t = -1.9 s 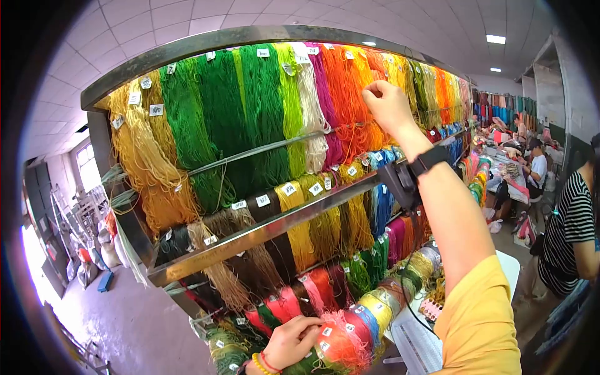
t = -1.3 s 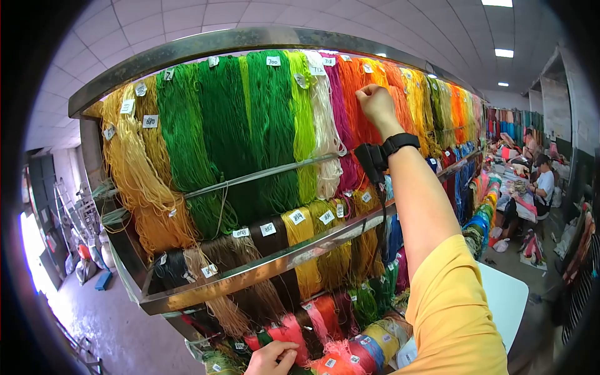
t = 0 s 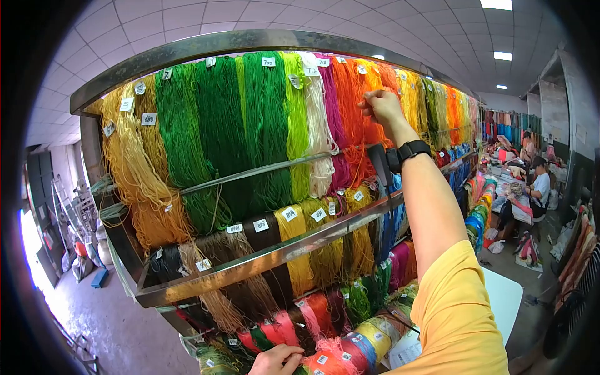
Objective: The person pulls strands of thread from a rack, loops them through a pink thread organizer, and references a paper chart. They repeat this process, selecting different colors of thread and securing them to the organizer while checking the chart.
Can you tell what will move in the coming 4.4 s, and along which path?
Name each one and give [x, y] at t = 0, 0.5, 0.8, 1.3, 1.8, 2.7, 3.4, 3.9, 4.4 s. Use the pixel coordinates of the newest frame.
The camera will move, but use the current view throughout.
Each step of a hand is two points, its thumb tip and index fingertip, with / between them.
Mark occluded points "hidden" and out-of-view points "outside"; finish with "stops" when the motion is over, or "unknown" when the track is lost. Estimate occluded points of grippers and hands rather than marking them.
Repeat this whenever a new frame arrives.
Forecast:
bright orange thread strands: hidden hidden [369, 120] [371, 159] [342, 271] outside hidden hidden hidden
right hand: [367, 93]/[363, 98] [366, 98]/[361, 101] [369, 109]/[370, 112] [377, 166]/[376, 168] outside outside unknown

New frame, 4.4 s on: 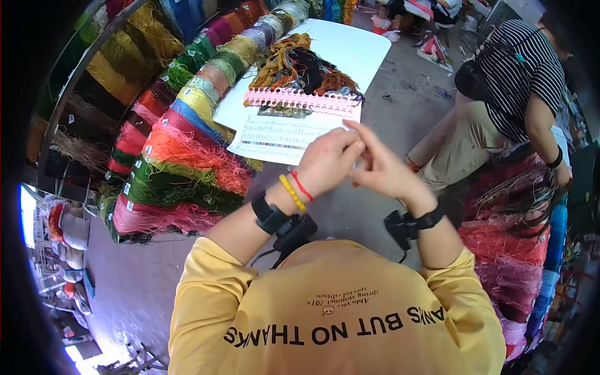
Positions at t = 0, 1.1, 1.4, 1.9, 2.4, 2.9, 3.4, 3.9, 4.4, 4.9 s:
bright orange thread strands: hidden [328, 94] [300, 112] [296, 110] [294, 116] [285, 114] [279, 116] [291, 117] [219, 125] [201, 143]
pink thread organizer with threads: [302, 100] [302, 100] [302, 100] [288, 103] [288, 108] [287, 107] [286, 106] [282, 101] [279, 104] [286, 97]
left hand: [357, 146]/[356, 147] [260, 106]/[259, 94] [284, 107]/[289, 112] [291, 106]/[294, 106] [275, 113]/[276, 115] [257, 109]/[259, 106] [248, 110]/[255, 107] [267, 105]/[279, 106] [150, 131]/[152, 145] [174, 164]/[166, 156]
right hand: [351, 169]/[348, 128] [320, 89]/[323, 92] [298, 103]/[301, 105] [296, 99]/[299, 99] [304, 107]/[302, 105] [301, 110]/[303, 107] [302, 107]/[304, 106] [294, 114]/[291, 99] [292, 117]/[292, 104] [295, 112]/[292, 98]

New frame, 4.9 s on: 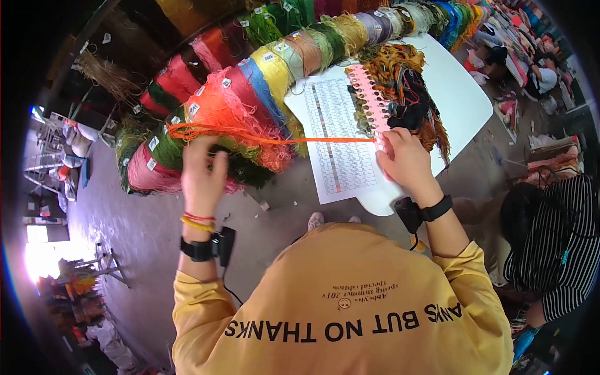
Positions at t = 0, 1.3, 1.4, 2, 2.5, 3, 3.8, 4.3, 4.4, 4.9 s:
printed paper chart: [342, 141] [343, 141] [344, 141] [345, 140] [343, 137] [348, 136] [350, 115] stops
left hand: [222, 153]/[215, 138] [329, 180]/[337, 175] [330, 181]/[337, 176] [335, 183]/[342, 176] [324, 166]/[331, 167] [316, 141]/[307, 142] [206, 76]/[214, 73] [204, 70]/[209, 69] [203, 69]/[208, 67] [199, 71]/[204, 71]
right hand: [385, 153]/[389, 134] [365, 205]/[354, 192] [366, 205]/[353, 192] [370, 205]/[361, 196] [435, 139]/[433, 135] outside unknown

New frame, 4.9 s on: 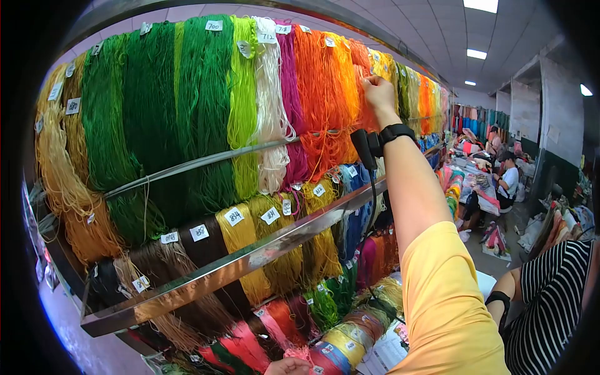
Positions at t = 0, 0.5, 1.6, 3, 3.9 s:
pale orange thread strands: hidden [369, 97] [385, 330] hidden hidden
left hand: [308, 370]/[311, 369] [309, 371]/[311, 370] outside/[292, 367] unknown
right hand: [362, 79]/[363, 83] [374, 77]/[368, 83] [381, 363]/[384, 358] unknown

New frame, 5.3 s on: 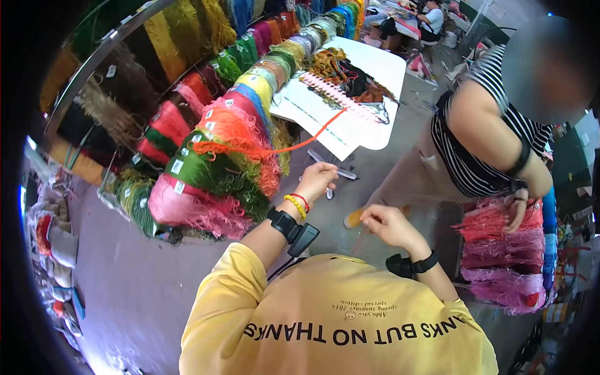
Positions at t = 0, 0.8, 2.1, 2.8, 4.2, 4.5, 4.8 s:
bright orange thread strands: [272, 152] [272, 152] [272, 152] [272, 152] [336, 118] [331, 122] [341, 106]
pale orange thread strands: [354, 239] [360, 111] [348, 101] [307, 120] [316, 151] [341, 114] hidden
pink thread organizer with threads: [341, 97] [336, 104] [332, 103] [331, 102] [368, 52] [326, 93] [339, 100]
printed paper chart: [323, 117] [323, 117] [323, 117] [323, 117] [262, 263] [254, 218] [276, 106]
left hand: [335, 171]/[337, 170] [350, 112]/[352, 113] [338, 93]/[343, 94] [245, 124]/[249, 137] [229, 295]/[223, 298] [242, 244]/[243, 251] [259, 138]/[258, 137]
right hand: [366, 221]/[366, 220] [364, 107]/[362, 107] [358, 105]/[357, 106] [364, 113]/[357, 100] [377, 51]/[376, 47] [355, 102]/[352, 90] [374, 98]/[369, 90]

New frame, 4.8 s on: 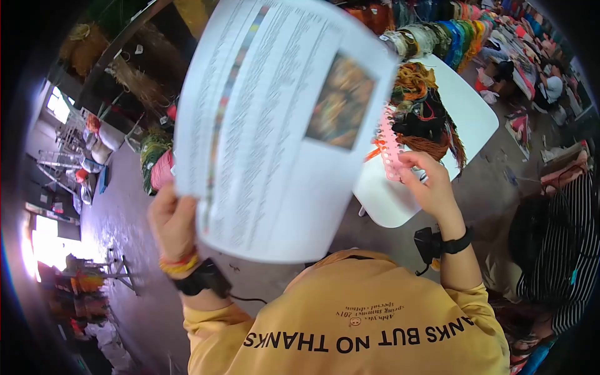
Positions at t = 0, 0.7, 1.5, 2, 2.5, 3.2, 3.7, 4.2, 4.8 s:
pink thread organizer with threads: [388, 139] [372, 89] stops
printed paper chart: [277, 131] [388, 155] [379, 155] [381, 160] [382, 160] [374, 159] [374, 158] [374, 156] [379, 160]
left hand: [190, 193]/[194, 189] [340, 177]/[340, 186] [331, 172]/[337, 181] [323, 167]/[332, 177] [329, 180]/[333, 186] [325, 180]/[329, 186] [349, 202]/[356, 191] [352, 194]/[349, 191] [354, 174]/[350, 172]
right hand: [402, 172]/[403, 157] [455, 287]/[447, 277] [415, 220]/[417, 218] [419, 202]/[415, 200] [415, 229]/[416, 217] [415, 220]/[417, 216] [414, 203]/[415, 202] [409, 195]/[410, 190] [427, 166]/[428, 161]

